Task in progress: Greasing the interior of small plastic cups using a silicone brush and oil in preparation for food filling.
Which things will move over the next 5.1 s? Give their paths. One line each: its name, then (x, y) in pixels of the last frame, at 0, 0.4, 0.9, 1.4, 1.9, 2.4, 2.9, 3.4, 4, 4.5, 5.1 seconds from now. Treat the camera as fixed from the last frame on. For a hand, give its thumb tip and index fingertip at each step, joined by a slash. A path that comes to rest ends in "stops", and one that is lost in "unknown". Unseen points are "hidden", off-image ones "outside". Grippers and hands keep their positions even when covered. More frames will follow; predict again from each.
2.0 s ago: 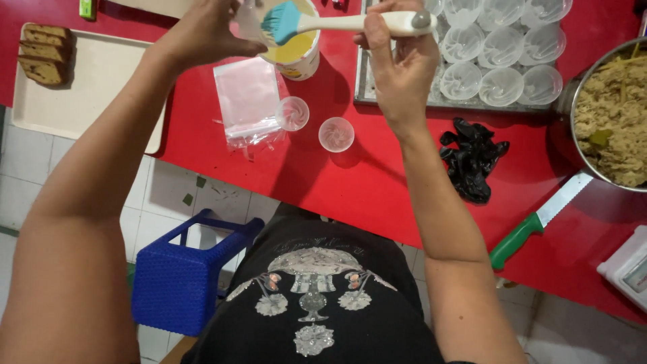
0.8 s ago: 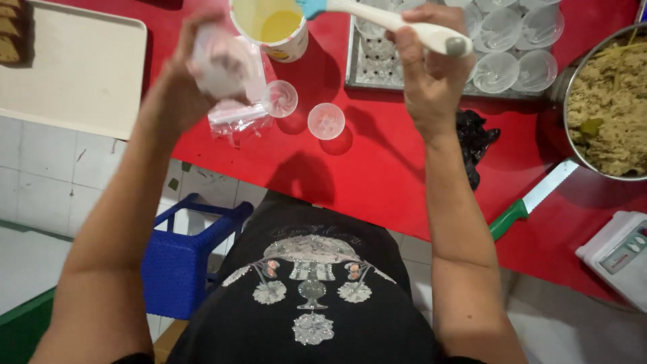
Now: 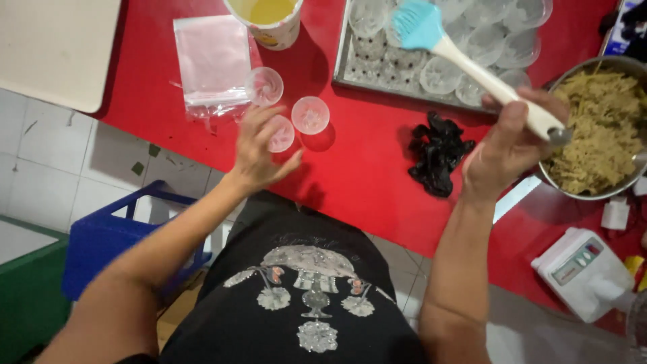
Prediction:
silicone brush with blue head and white handle: (480, 74) (506, 97) (488, 91) (322, 4) (296, 5) (286, 18) (287, 29) (313, 22) (286, 29) (289, 29) (285, 43)
small clear plastic cup: (368, 16) (368, 16) (372, 18) outside outside outside outside outside outside outside outside
left hand: (304, 142)/(286, 114) (369, 43)/outside (362, 48)/outside (256, 2)/outside (247, 4)/outside (244, 3)/outside (251, 12)/outside outside outside (224, 0)/outside (247, 27)/outside
right hand: (520, 101)/(533, 95) (541, 133)/(545, 130) (522, 122)/(526, 120) (332, 44)/(339, 21) (298, 43)/(303, 26) (295, 48)/(293, 43) (293, 63)/(293, 54) (325, 52)/(330, 38) (293, 65)/(294, 53) (313, 41)/(287, 54) (308, 72)/(291, 68)

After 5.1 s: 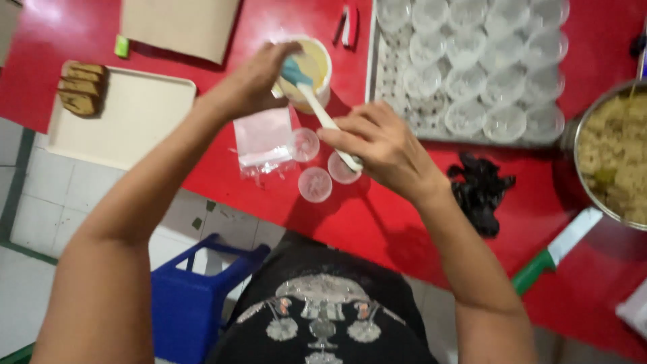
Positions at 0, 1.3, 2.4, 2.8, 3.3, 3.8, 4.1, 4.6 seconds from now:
silicone brush with blue head and white handle: (320, 113) (315, 119) (430, 195) (530, 215) (540, 213) (557, 224) (564, 211) (527, 199)
small clear plastic cup: (296, 76) (310, 93) (384, 155) (397, 174) (389, 177) stops
small clear plastic cup: (423, 79) (423, 79) hidden hidden hidden (423, 86) (452, 112) (478, 159)
left hand: (290, 102)/(299, 50) (304, 118)/(306, 69) (375, 171)/(382, 135) (401, 194)/(390, 155) (427, 170)/(421, 144) (422, 89)/(406, 67) (444, 128)/(430, 90) (434, 163)/(468, 131)
right hand: (340, 132)/(326, 131) (324, 142)/(326, 130) (437, 217)/(445, 214) (576, 250)/(573, 243) (592, 247)/(586, 238) (606, 259)/(597, 252) (613, 250)/(610, 243) (529, 222)/(537, 216)

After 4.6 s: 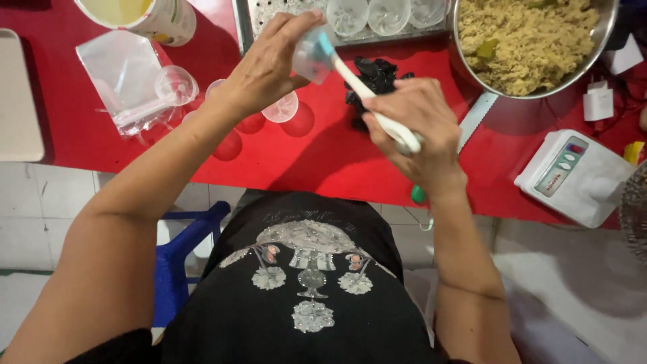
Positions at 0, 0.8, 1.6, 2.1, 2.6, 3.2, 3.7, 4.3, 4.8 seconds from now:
silicone brush with blue head and white handle: (361, 89) (302, 60) outside outside (321, 59) (390, 126) (434, 140) (413, 138) (415, 140)
white tub of yellow oil: (139, 14) (139, 14) (139, 14) outside (282, 34) (363, 103) (370, 93) stops
small clear plastic cup: (314, 54) (233, 57) outside outside outside (318, 85) (337, 94) (357, 100) (366, 91)
left hand: (310, 73)/(313, 22) (273, 79)/(239, 19) (51, 16)/outside outside (232, 6)/outside (342, 87)/(291, 46) (345, 104)/(320, 50) (335, 101)/(361, 58) (332, 90)/(365, 50)
right hand: (370, 115)/(373, 107) (316, 72)/(318, 61) outside outside (343, 56)/(330, 52) (407, 124)/(399, 119) (451, 151)/(443, 143) (416, 153)/(413, 143) (413, 152)/(411, 143)

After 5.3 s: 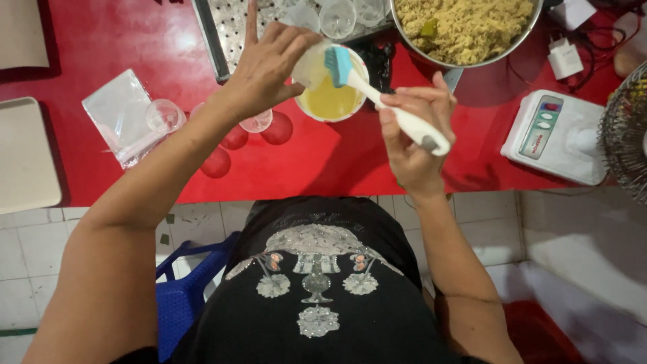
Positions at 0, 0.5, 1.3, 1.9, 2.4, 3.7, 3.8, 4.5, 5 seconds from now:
silicone brush with blue head and white handle: (382, 100) (381, 96) (357, 137) (371, 103) (403, 97) (378, 94) (374, 98) (355, 96) (316, 108)
small clear plastic cup: (314, 66) (317, 71) (298, 111) (304, 86) hidden (153, 65) stops
small clear plastic cup: (300, 19) (300, 19) (300, 19) (300, 19) (300, 19) (300, 19) (300, 19) (277, 22) (288, 57)
left hand: (301, 81)/(319, 38) (310, 93)/(325, 49) (281, 134)/(316, 106) (300, 111)/(316, 66) unknown
right hand: (381, 109)/(383, 100) (388, 101)/(386, 94) (359, 158)/(350, 145) (374, 113)/(375, 104) (422, 90)/(419, 91) (390, 99)/(393, 96) (389, 99)/(390, 97) (361, 113)/(368, 107) (312, 124)/(313, 112)

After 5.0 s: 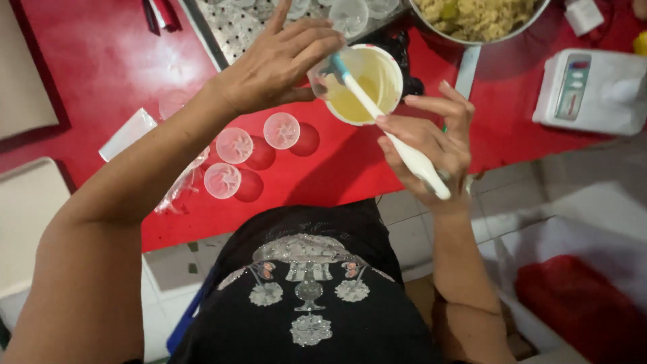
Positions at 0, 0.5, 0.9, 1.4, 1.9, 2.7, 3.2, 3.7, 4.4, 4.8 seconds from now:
silicone brush with blue head and white handle: (384, 121) (399, 137) (432, 139) (425, 146) (426, 130) (412, 134) (431, 136) (415, 124) (423, 110) (429, 114)
small clear plastic cup: (330, 73) (351, 72) (356, 78) (357, 77) (359, 77) (341, 73) (280, 52) (206, 69) (136, 85) (136, 85)
left hand: (332, 92)/(341, 42) (342, 80)/(372, 47) (351, 88)/(378, 53) (342, 87)/(374, 51) (350, 74)/(371, 57) (335, 77)/(360, 60) (295, 83)/(286, 27) unknown
right hand: (383, 138)/(382, 127) (390, 152)/(399, 140) (435, 148)/(431, 137) (421, 161)/(417, 145) (431, 133)/(426, 124) (413, 139)/(412, 132) (440, 140)/(435, 137) (428, 127)/(422, 128) (433, 113)/(437, 108) (436, 119)/(437, 116)

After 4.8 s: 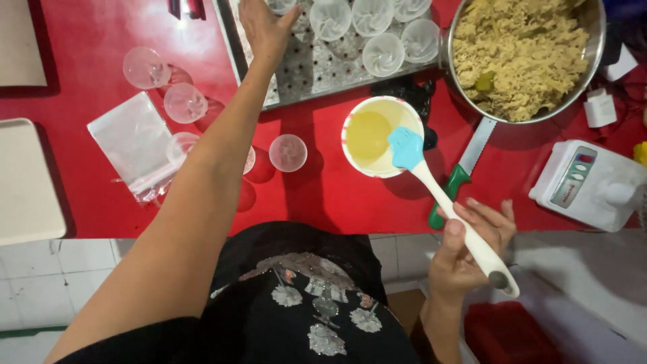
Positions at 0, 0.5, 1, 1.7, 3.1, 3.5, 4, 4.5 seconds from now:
silicone brush with blue head and white handle: (450, 209) (442, 220) (435, 240) (426, 228) (445, 233) (436, 225) (424, 229) (435, 229)
small clear plastic cup: (281, 4) outside (330, 73) (393, 153) (388, 150) (386, 142) stops
left hand: (299, 6)/outside (306, 12)/outside (316, 99)/(326, 43) (372, 151)/(416, 138) (372, 157)/(412, 132) (372, 149)/(405, 120) (366, 149)/(401, 119) (369, 151)/(401, 124)
right hand: (457, 219)/(457, 211) (448, 230)/(443, 220) (437, 268)/(443, 246) (412, 241)/(425, 228) (431, 247)/(436, 233) (423, 242)/(434, 230) (415, 234)/(424, 225) (428, 241)/(430, 228)

